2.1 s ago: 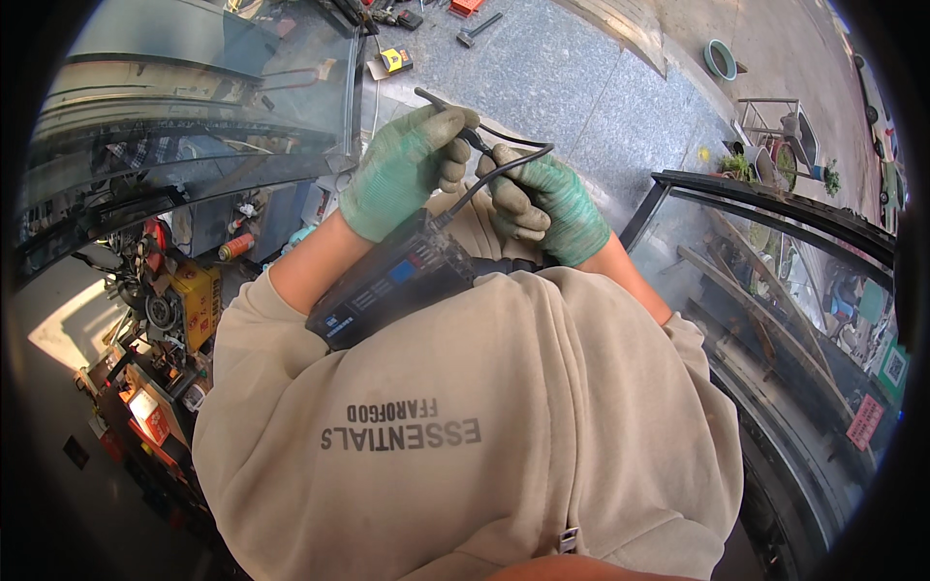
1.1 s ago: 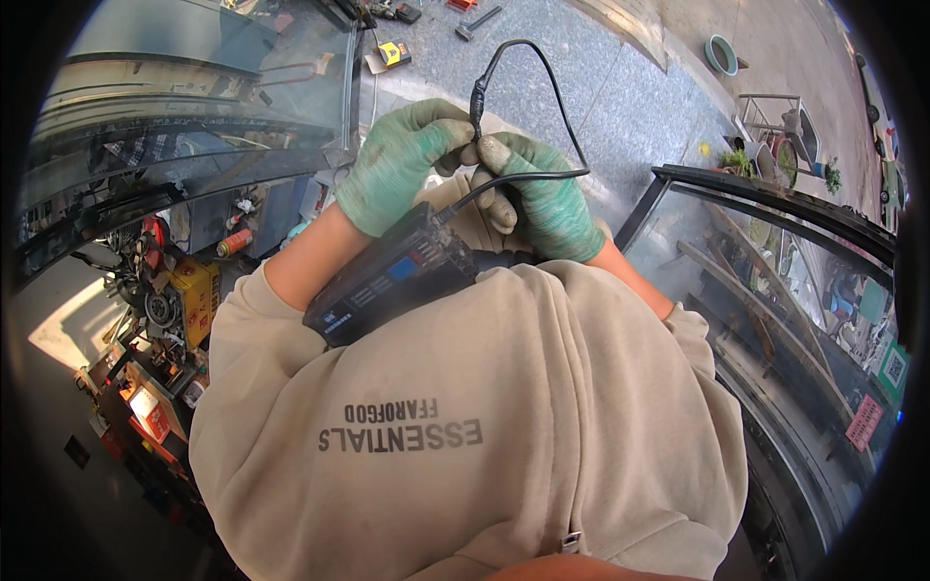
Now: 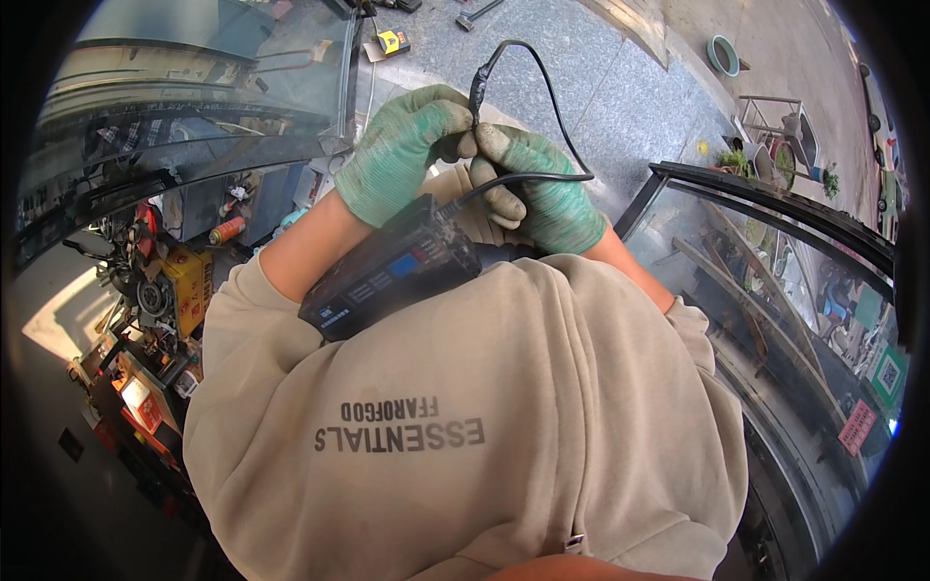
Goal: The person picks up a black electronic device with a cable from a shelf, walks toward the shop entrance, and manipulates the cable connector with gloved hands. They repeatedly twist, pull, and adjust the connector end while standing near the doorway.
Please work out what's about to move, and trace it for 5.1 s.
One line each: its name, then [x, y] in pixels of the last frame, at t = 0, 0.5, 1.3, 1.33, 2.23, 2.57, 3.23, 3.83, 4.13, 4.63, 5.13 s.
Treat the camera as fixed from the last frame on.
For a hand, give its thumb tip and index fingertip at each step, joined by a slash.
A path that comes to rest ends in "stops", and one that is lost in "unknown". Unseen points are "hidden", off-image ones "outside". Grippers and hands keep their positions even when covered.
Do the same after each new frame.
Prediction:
left hand: [461, 114]/[478, 123] [438, 104]/[459, 103] [449, 91]/[458, 95] [452, 94]/[460, 96] [472, 115]/[469, 114] [476, 119]/[466, 119] [461, 96]/[474, 90] [469, 112]/[475, 109] [472, 110]/[478, 110] [472, 109]/[481, 112] [482, 118]/[485, 108]
right hand: [493, 127]/[465, 158] [481, 137]/[473, 158] [487, 145]/[502, 123] [488, 146]/[507, 126] [488, 153]/[513, 164] [480, 151]/[508, 161] [496, 135]/[496, 132] [488, 136]/[493, 134] [495, 134]/[495, 136] [492, 135]/[492, 135] [504, 130]/[501, 126]

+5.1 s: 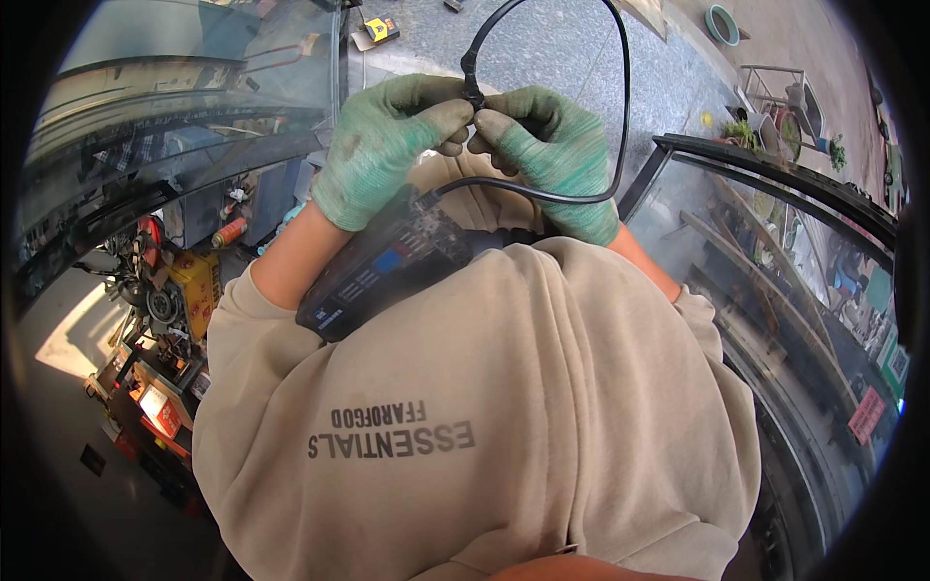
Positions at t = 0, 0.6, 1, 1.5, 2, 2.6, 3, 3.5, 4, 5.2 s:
black battery charger with cable: [381, 266] [380, 272] [377, 270] [376, 273] [375, 269] [381, 273] [379, 274] [377, 278] [375, 278] [369, 229]
left hand: [462, 108]/[467, 95] [447, 112]/[447, 105] [443, 110]/[445, 108] [443, 109]/[449, 111] [437, 105]/[443, 108] [443, 109]/[444, 112] [438, 113]/[441, 110] [442, 114]/[443, 115] [436, 116]/[433, 114] [441, 91]/[444, 92]
right hand: [486, 118]/[485, 113] [459, 134]/[460, 117] [456, 131]/[462, 110] [455, 133]/[458, 120] [451, 130]/[455, 116] [451, 133]/[457, 135] [453, 135]/[457, 120] [451, 137]/[455, 130] [446, 141]/[447, 117] [452, 114]/[459, 102]

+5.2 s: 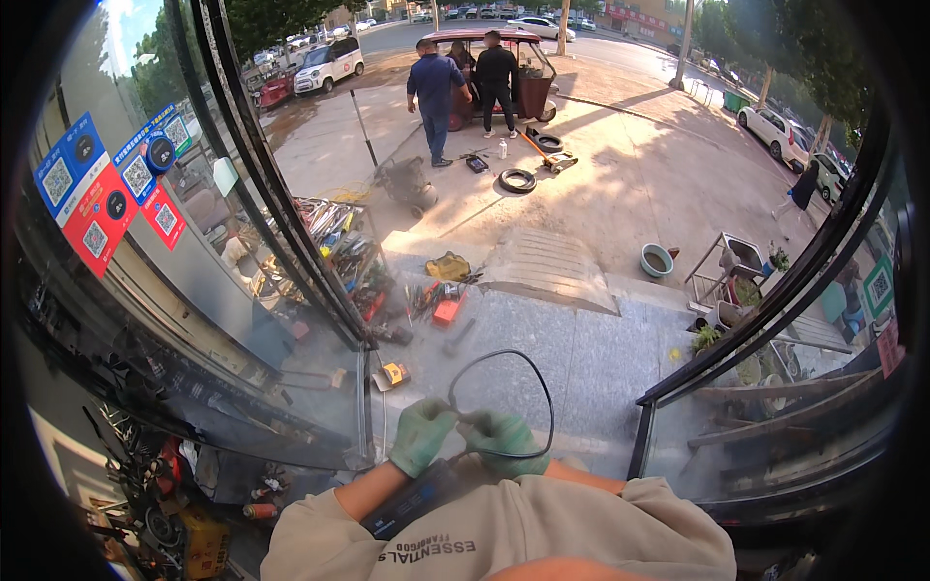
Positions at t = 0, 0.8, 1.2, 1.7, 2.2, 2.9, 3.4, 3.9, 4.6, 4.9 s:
left hand: [451, 417]/[453, 417] [451, 410]/[449, 411] [454, 411]/[448, 413] [450, 406]/[457, 409] [451, 415]/[448, 413] [451, 419]/[452, 420] [449, 410]/[457, 408] [436, 387]/[454, 385] [460, 413]/[461, 395] [462, 419]/[461, 400]
right hand: [460, 428]/[463, 422] [462, 417]/[464, 418] [461, 421]/[467, 420] [469, 408]/[468, 415] [460, 421]/[465, 418] [463, 430]/[466, 430] [467, 422]/[469, 422] [468, 410]/[474, 386] [475, 416]/[484, 415] [474, 417]/[485, 421]

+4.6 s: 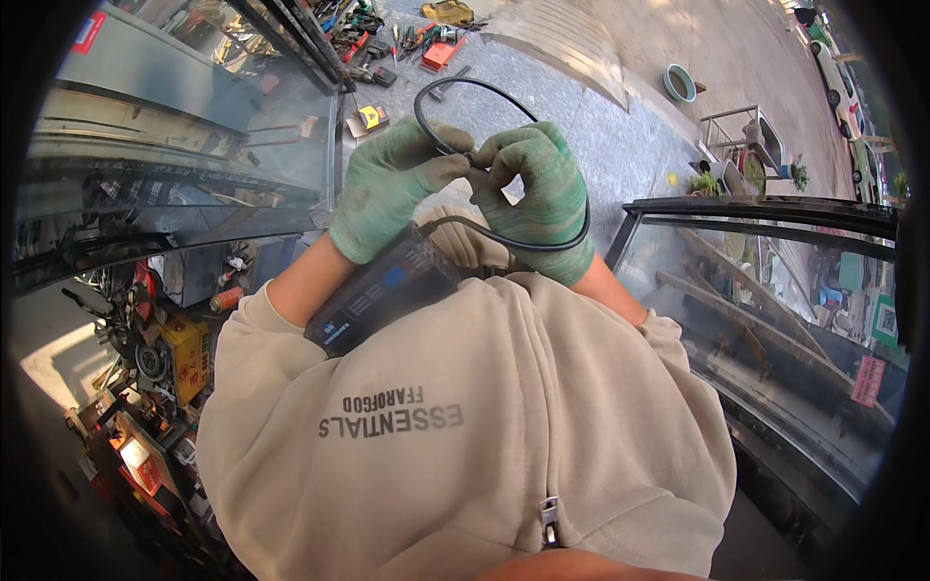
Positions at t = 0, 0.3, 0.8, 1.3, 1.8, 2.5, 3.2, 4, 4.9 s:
black battery charger with cable: [384, 290] [382, 297] [383, 302] [384, 305] [380, 310] [377, 314] [380, 317] [383, 305] [396, 290]
left hand: [457, 165]/[461, 140] [458, 175]/[462, 147] [457, 182]/[460, 152] [452, 181]/[455, 152] [439, 171]/[446, 148] [426, 157]/[445, 154] [445, 176]/[460, 173] [468, 188]/[480, 186] [477, 168]/[479, 155]
right hand: [477, 174]/[496, 174] [476, 175]/[497, 184] [473, 182]/[494, 194] [470, 187]/[483, 197] [461, 187]/[483, 196] [465, 199]/[480, 192] [471, 205]/[471, 192] [490, 209]/[466, 170] [486, 174]/[494, 166]

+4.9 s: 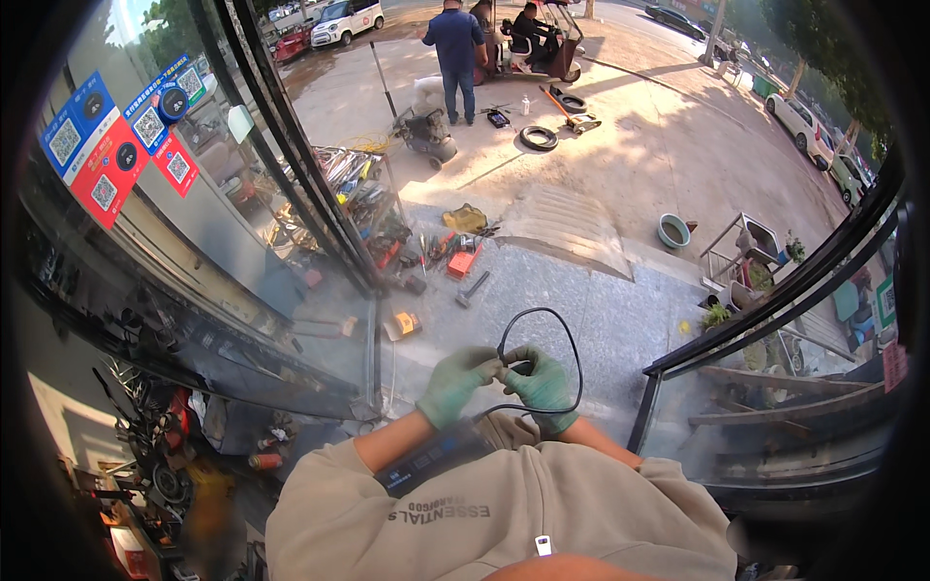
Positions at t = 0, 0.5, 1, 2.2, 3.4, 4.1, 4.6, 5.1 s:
black battery charger with cable: [433, 458] [435, 448] [462, 436] [463, 368] [503, 285] [540, 255] [514, 255] [504, 248]
left hand: [492, 363]/[494, 354] [492, 350]/[492, 342] [529, 346]/[529, 335] [518, 269]/[534, 265] [524, 197]/[524, 204] [554, 177]/[556, 177] [527, 174]/[528, 183] [518, 174]/[529, 186]
right hand: [499, 367]/[506, 360] [512, 356]/[517, 333] [530, 356]/[531, 322] [519, 294]/[521, 285] [551, 197]/[544, 195] [565, 199]/[555, 209] [555, 187]/[555, 185] [541, 204]/[543, 190]

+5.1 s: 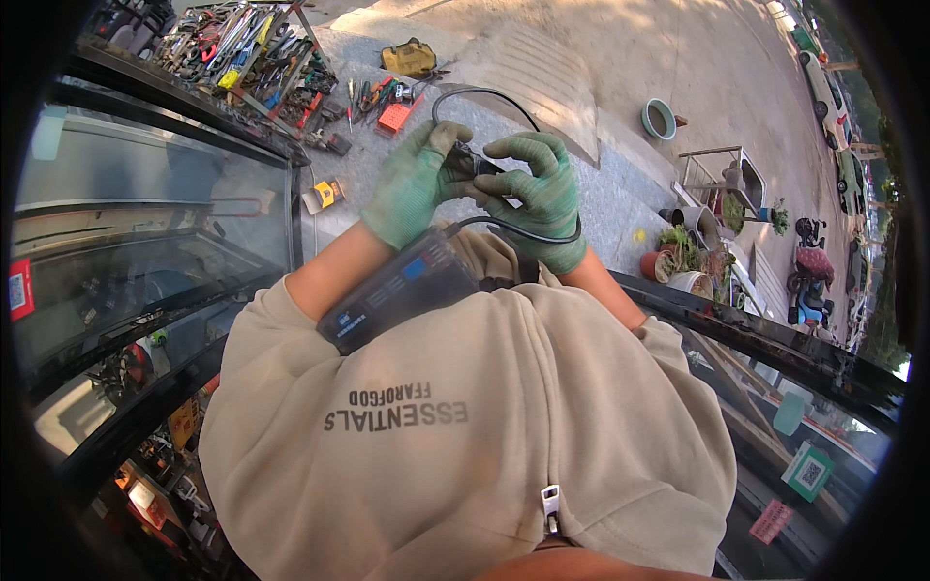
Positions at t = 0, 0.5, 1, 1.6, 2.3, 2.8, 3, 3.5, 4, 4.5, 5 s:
left hand: [445, 127]/[467, 139] [458, 129]/[474, 134] [461, 146]/[478, 141] [458, 138]/[467, 137] [461, 141]/[469, 128] [470, 145]/[479, 139] [462, 140]/[478, 135] [473, 152]/[483, 152] [451, 138]/[464, 134] [466, 138]/[481, 129] [498, 188]/[478, 120]
right hand: [478, 196]/[485, 182] [517, 164]/[501, 152] [479, 183]/[472, 158] [487, 192]/[499, 170] [537, 153]/[529, 139] [474, 166]/[482, 163] [493, 202]/[481, 144] [537, 154]/[541, 115] [476, 222]/[453, 193] [539, 159]/[534, 132] [492, 143]/[463, 143]

